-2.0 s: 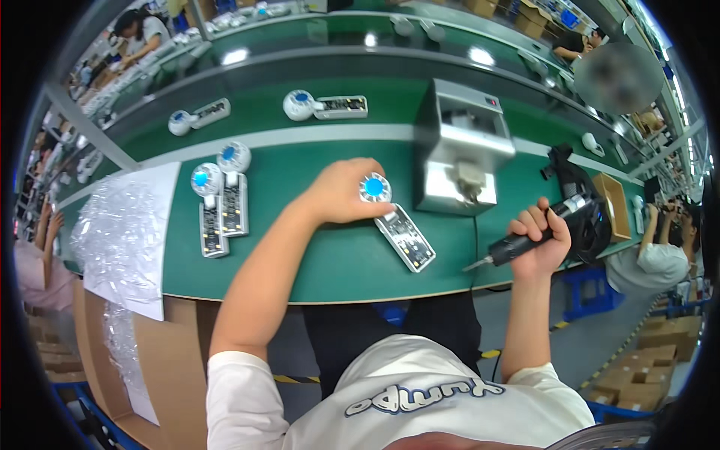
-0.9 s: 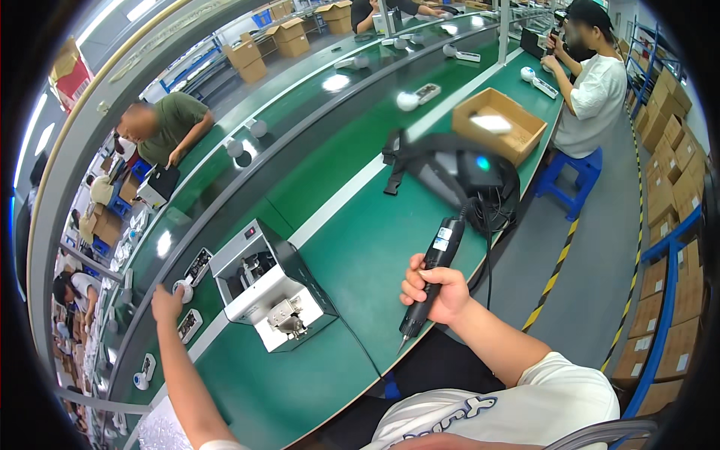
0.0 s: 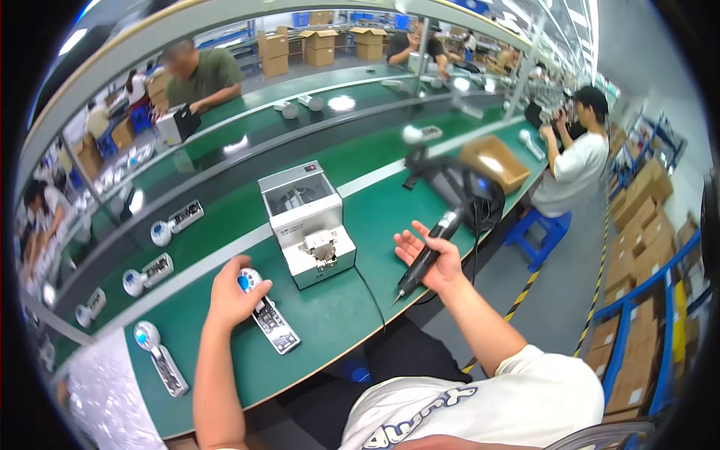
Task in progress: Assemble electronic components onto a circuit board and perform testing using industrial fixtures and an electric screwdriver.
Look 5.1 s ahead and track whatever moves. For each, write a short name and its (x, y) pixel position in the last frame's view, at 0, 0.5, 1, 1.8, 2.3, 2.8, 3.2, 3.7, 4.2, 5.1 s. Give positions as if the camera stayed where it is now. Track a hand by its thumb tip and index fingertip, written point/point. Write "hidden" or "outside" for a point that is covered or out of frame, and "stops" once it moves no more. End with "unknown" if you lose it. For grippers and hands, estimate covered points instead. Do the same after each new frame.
black electric screwdriver: (429, 253) (375, 231) (334, 271) (370, 229) (344, 260) (371, 223) (362, 222) (302, 282) (288, 268) (337, 297)
white handheld fan with exposed circuit board: (267, 312) (285, 322) (287, 318) (288, 318) (288, 313) (286, 314) (287, 315) (289, 317) (292, 316) (283, 313)
left hand: (263, 288)/(248, 261) (280, 312)/(269, 282) (287, 303)/(273, 274) (286, 305)/(275, 277) (282, 301)/(271, 272) (283, 301)/(272, 274) (280, 303)/(270, 274) (283, 300)/(271, 273) (285, 301)/(272, 274) (274, 299)/(260, 275)
right hand: (427, 231)/(416, 219) (327, 227)/(347, 208) (307, 279)/(312, 240) (345, 221)/(351, 198) (312, 267)/(316, 236) (345, 212)/(350, 187) (337, 224)/(337, 199) (281, 291)/(268, 259) (263, 298)/(250, 278) (327, 300)/(309, 263)

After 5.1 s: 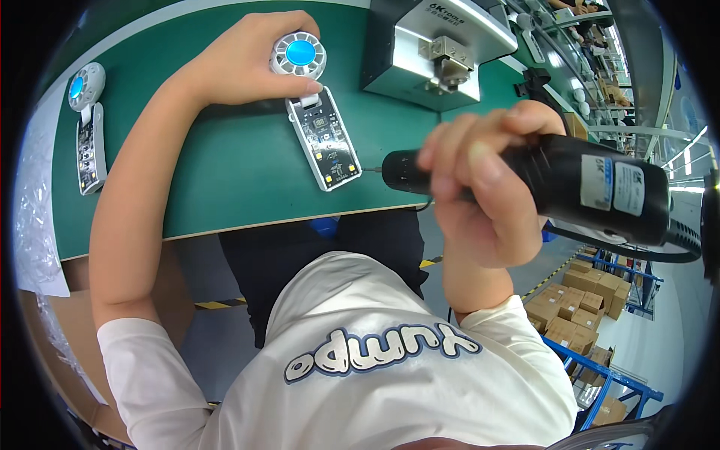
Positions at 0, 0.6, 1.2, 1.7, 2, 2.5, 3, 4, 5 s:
black electric screwdriver: (529, 180) (525, 161) (557, 161) (486, 224) (471, 208) (544, 151) (512, 172) (514, 170) (505, 169)
white handheld fan with exposed circuit board: (316, 116) (313, 119) (316, 117) (322, 118) (323, 119) (306, 108) outside outside outside
left hand: (310, 89)/(308, 46) (304, 87)/(309, 43) (303, 88)/(306, 47) (316, 86)/(315, 44) (317, 87)/(314, 45) (291, 74)/(287, 39) outside (287, 107)/(281, 107) outside
right hand: (499, 165)/(518, 89) (482, 156)/(490, 109) (538, 140)/(563, 94) (434, 242)/(478, 161) (417, 218)/(456, 147) (578, 138)/(573, 118) (530, 161)/(527, 155) (527, 163)/(526, 151) (517, 155)/(517, 149)

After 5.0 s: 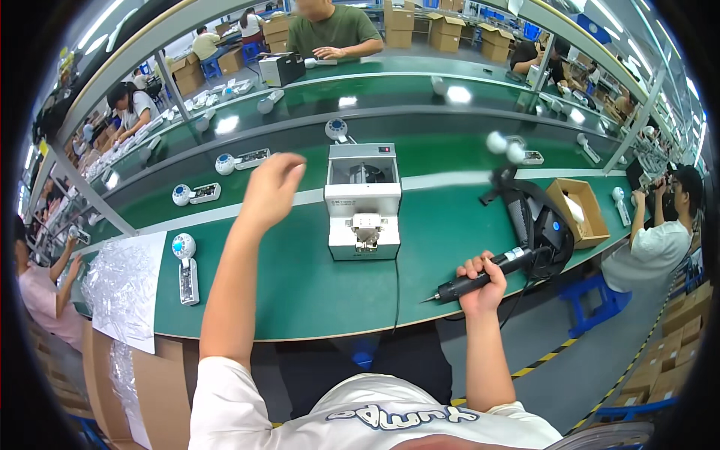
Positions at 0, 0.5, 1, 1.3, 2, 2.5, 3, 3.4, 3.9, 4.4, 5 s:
black electric screwdriver: (481, 277) (482, 273) (484, 274) (481, 273) (477, 275) (470, 277) (397, 227) (348, 253) (336, 239) (320, 239) (386, 214)
white handheld fan with exposed circuit board: (187, 270) (199, 276) (300, 264) (216, 251) stops
white handheld fan with exposed circuit board: (342, 135) (342, 135) (342, 135) (342, 135) (276, 173) (329, 285) (343, 283) (359, 282) (365, 285) (368, 286) (356, 285)
left hand: (297, 172)/(296, 167) (215, 256)/(206, 238) (308, 248)/(300, 220) (228, 240)/(225, 217) (280, 156)/(271, 138) (318, 264)/(313, 232) (316, 273)/(310, 242) stops
right hand: (488, 260)/(487, 254) (489, 257)/(485, 252) (492, 256)/(487, 250) (493, 257)/(488, 250) (487, 269)/(484, 251) (491, 250)/(482, 228) (359, 220)/(381, 195) (326, 248)/(340, 217) (316, 241)/(319, 215) (308, 239)/(307, 215) (362, 203)/(369, 174)

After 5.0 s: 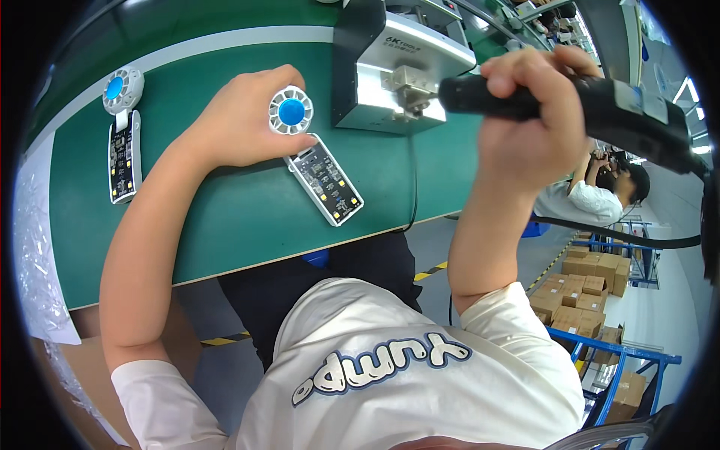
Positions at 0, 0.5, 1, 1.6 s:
black electric screwdriver: (562, 110) (482, 125) (425, 107) (543, 118)
right hand: (527, 73)/(543, 44) (434, 104)/(443, 37) (345, 113)/(354, 48) (505, 69)/(530, 52)

